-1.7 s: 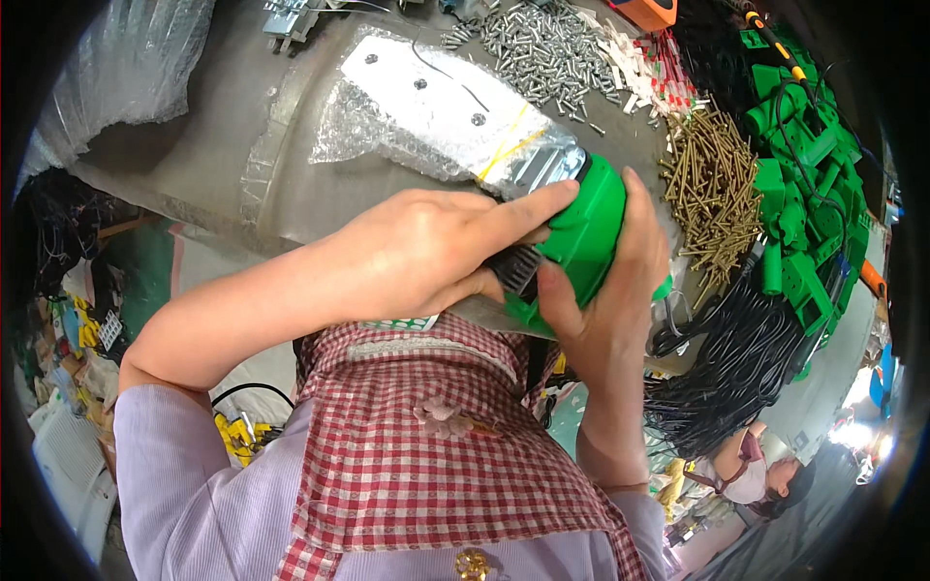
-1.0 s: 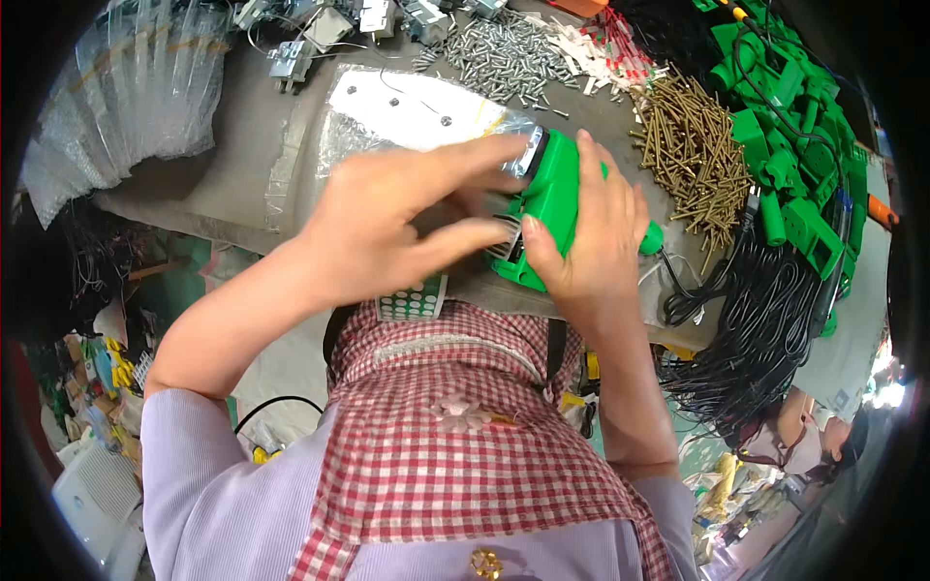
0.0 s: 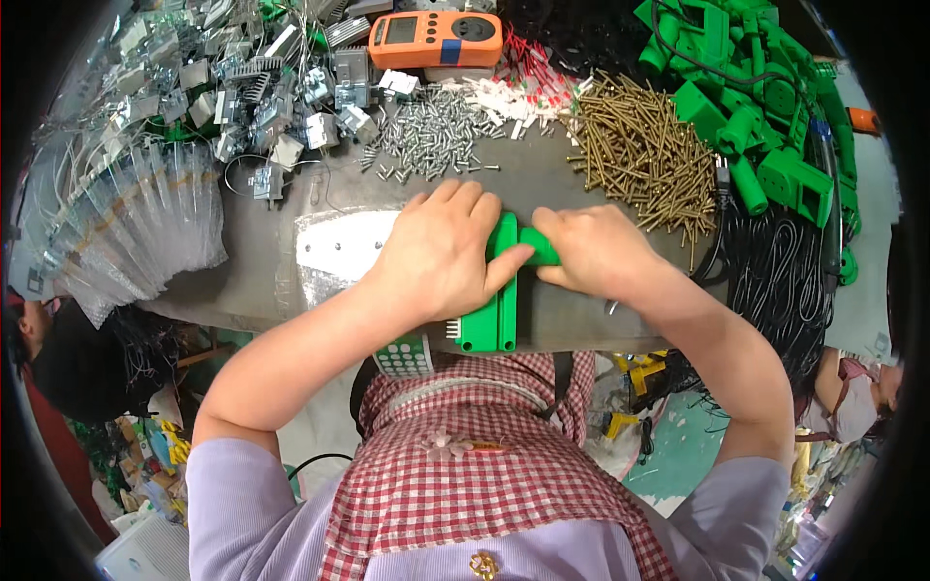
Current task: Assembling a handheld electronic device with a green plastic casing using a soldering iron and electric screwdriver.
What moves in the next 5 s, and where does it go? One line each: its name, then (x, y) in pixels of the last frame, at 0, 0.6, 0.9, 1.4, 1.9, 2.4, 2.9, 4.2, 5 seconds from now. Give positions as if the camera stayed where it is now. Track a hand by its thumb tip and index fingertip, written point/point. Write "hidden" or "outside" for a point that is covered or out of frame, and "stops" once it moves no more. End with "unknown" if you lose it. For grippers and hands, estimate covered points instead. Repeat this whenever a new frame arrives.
green pipe welder with heating plate and cord: (491, 269) (489, 263) (489, 263) (493, 260) (488, 263) (489, 262) (488, 265) (475, 291) (482, 301)
few small silver screws: hidden hidden hidden (556, 128) (524, 344) hidden hidden hidden hidden
left hand: (516, 255)/(490, 211) (535, 216)/(519, 207) (504, 166)/(505, 155) (459, 348)/(462, 337) (460, 362)/(466, 344) (474, 362)/(484, 333) (501, 255)/(478, 179) (583, 245)/(581, 228) (692, 238)/(693, 232)
right hand: (544, 267)/(554, 231) (565, 141)/(556, 131) (549, 150)/(543, 134) (552, 141)/(555, 124) (526, 349)/(528, 336) (524, 219)/(514, 206) (520, 229)/(493, 168) (600, 301)/(593, 263) (687, 248)/(698, 251)

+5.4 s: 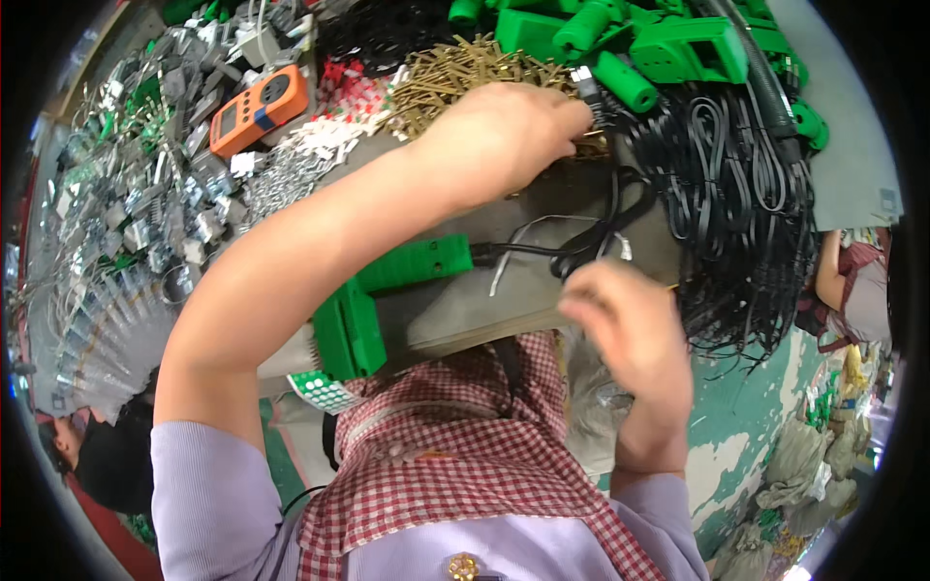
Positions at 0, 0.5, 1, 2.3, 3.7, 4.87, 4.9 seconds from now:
green pipe welder with heating plate and cord: (349, 308) (334, 303) (346, 311) (379, 314) (372, 296) (395, 262) (399, 255)
electric screwdriver: (772, 96) (772, 96) (772, 96) (583, 143) (441, 231) (403, 349) (396, 365)
left hand: (565, 150)/(566, 129) (367, 247)/(391, 209) (384, 259)/(400, 237) (455, 302)/(449, 261) (443, 307)/(441, 291) (479, 254)/(465, 229) (483, 236)/(466, 214)
right hand: (569, 298)/(580, 292) (398, 322)/(401, 312) (388, 314)/(379, 291) (561, 206)/(600, 181) (515, 364)/(448, 91) (502, 457)/(420, 218) (503, 504)/(403, 256)

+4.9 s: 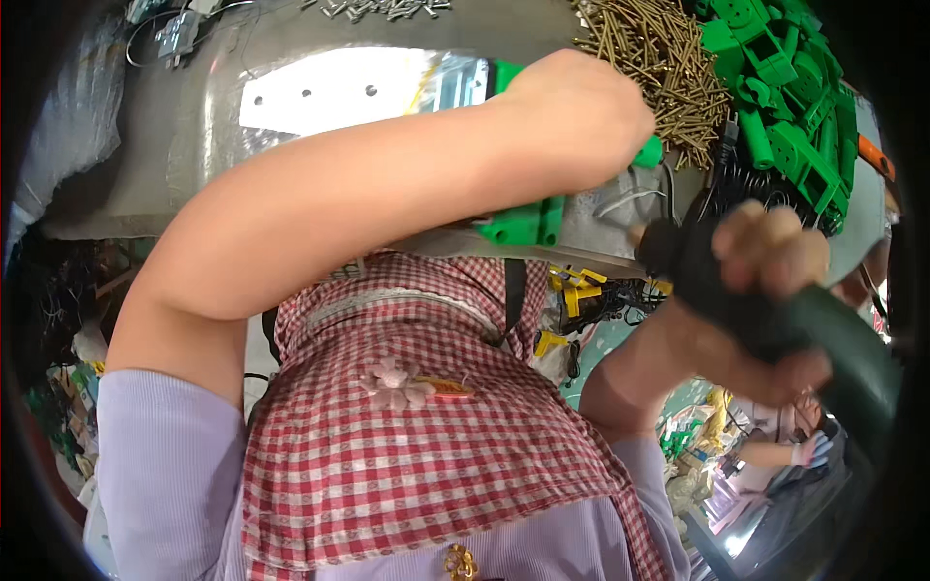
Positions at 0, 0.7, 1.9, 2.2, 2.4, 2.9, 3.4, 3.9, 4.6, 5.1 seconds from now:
green pipe welder with heating plate and cord: (519, 123) (534, 157) (517, 136) (520, 130) (508, 124) (494, 188) (490, 192) (506, 218) (518, 180) (506, 175)
electric screwdriver: (785, 320) (731, 348) (632, 386) (645, 366) (661, 410) (763, 99) (724, 67) (786, 248) (678, 242) (676, 245)
left hand: (610, 162)/(602, 131) (562, 171)/(587, 96) (498, 163)/(574, 97) (467, 138)/(562, 100) (446, 148)/(544, 103) (443, 210)/(530, 197) (445, 220)/(517, 195) (639, 154)/(661, 81) (428, 226)/(444, 101) (432, 220)/(444, 102)
right hand: (794, 433)/(836, 260) (672, 449)/(814, 216) (607, 501)/(837, 227) (605, 498)/(802, 191) (601, 522)/(822, 191) unknown

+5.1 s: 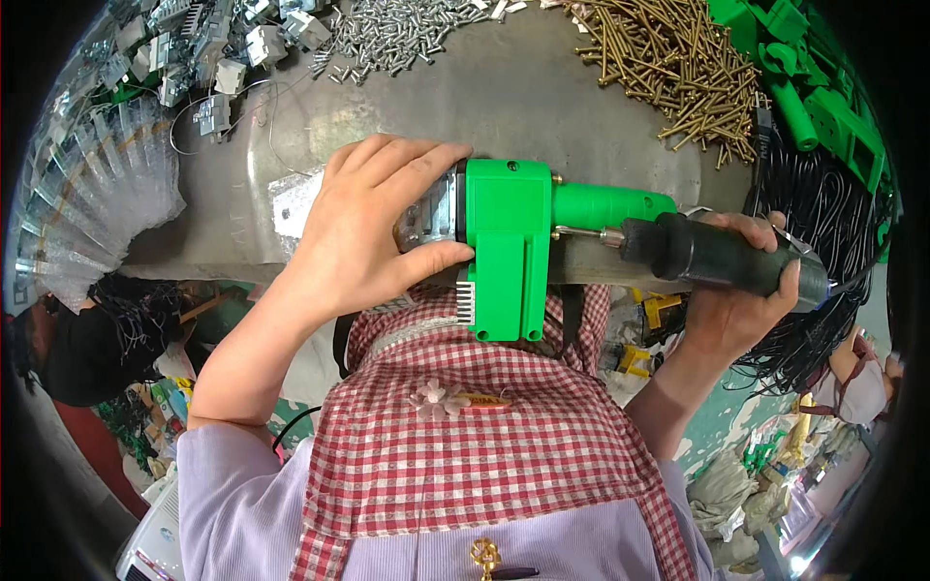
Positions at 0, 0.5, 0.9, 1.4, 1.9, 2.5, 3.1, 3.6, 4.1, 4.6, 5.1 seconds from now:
green pipe welder with heating plate and cord: (506, 218) (510, 220) (512, 215) (514, 215) (504, 219) (497, 216) (503, 207) (499, 206) (492, 211) (498, 195) (499, 215)
electric screwdriver: (719, 257) (695, 273) (724, 263) (722, 260) (711, 261) (715, 262) (731, 231) (730, 222) (726, 228) (742, 194) hidden
long brass screw: (557, 179) (563, 186) (563, 181) (562, 182) (575, 189) (570, 183) (564, 191) (563, 193) hidden hidden hidden
left hand: (464, 259)/(458, 147) (468, 262)/(460, 148) (469, 263)/(461, 153) (469, 264)/(459, 151) (481, 266)/(483, 154) (486, 263)/(483, 149) (471, 227)/(475, 156) (470, 249)/(477, 161) (474, 257)/(486, 166) (471, 244)/(479, 159) (419, 229)/(465, 139)
right hand: (797, 273)/(778, 215) (786, 278)/(770, 216) (798, 280)/(786, 221) (800, 277)/(787, 217) (789, 274)/(780, 228) (794, 284)/(790, 237) (808, 252)/(800, 189) (805, 245)/(792, 194) (803, 234)/(789, 188) (793, 199)/(769, 156) unknown

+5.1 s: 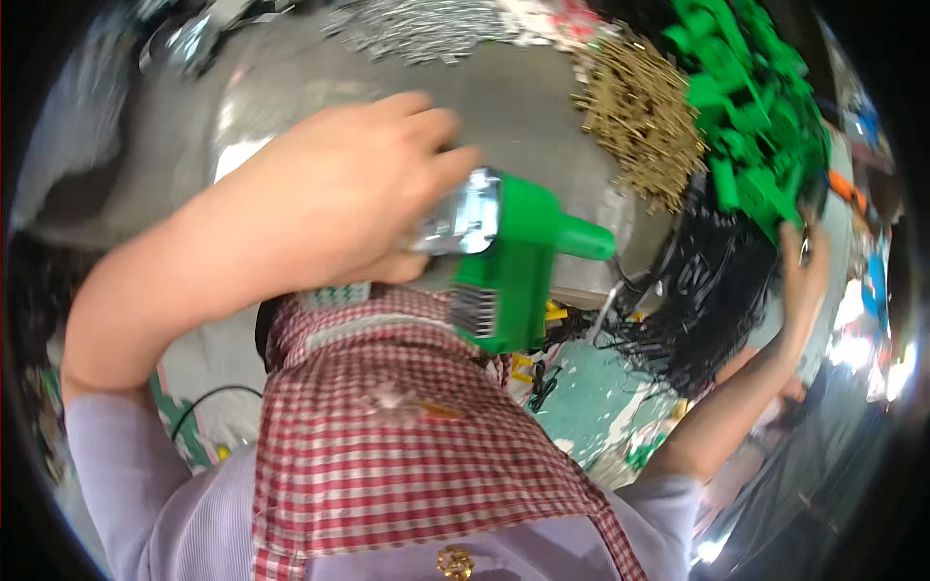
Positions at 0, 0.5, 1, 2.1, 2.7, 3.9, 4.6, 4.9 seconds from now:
green pipe welder with heating plate and cord: (511, 235) (416, 323) (485, 237) (489, 204) (414, 194) hidden (168, 255) (151, 253)
left hand: (390, 230)/(461, 152) (413, 231)/(451, 195) (385, 247)/(442, 168) (448, 198)/(451, 124) (453, 202)/(457, 129) (262, 477)/(259, 402) (164, 280)/(162, 291) (195, 256)/(180, 247)
right hand: (788, 224)/(802, 207) (620, 265)/(626, 255) (649, 172)/(648, 161) (498, 119)/(489, 59) (512, 95)/(503, 9) (341, 426)/(315, 387) (433, 204)/(424, 194) (436, 188)/(427, 174)

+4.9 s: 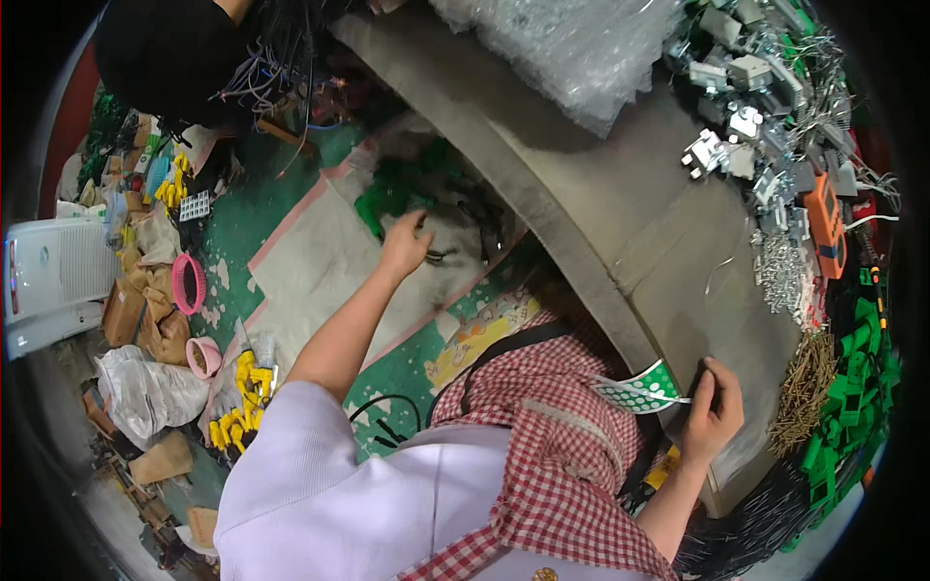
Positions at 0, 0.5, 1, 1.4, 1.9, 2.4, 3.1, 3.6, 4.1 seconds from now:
bubble-wrapped heating plate with white wires: hidden hidden (714, 372) (708, 363) (731, 380) (741, 391) (728, 388) stops
black plastic spacer ring: hidden hidden (822, 305) (785, 368) (743, 428) (750, 428) (724, 418) (734, 422) (745, 426)
green casing half with handle: hidden hidden hidden hidden hidden hidden hidden (817, 468) (819, 313)
green casing half with handle: hidden hidden hidden hidden hidden hidden hidden (800, 503) (853, 343)
left hand: (435, 233)/(422, 211) outside (659, 395)/(703, 382) (684, 409)/(703, 393) (724, 408)/(731, 402) (701, 425)/(763, 387) (692, 415)/(740, 398) (739, 483)/(779, 433) (811, 385)/(798, 289)
right hand: (706, 375)/(707, 363) (642, 507)/(647, 490) (819, 301)/(819, 298) (753, 391)/(765, 388) (713, 433)/(754, 418) (717, 429)/(774, 413) (777, 446)/(787, 438) (810, 507)/(822, 492) (823, 415)/(831, 407)

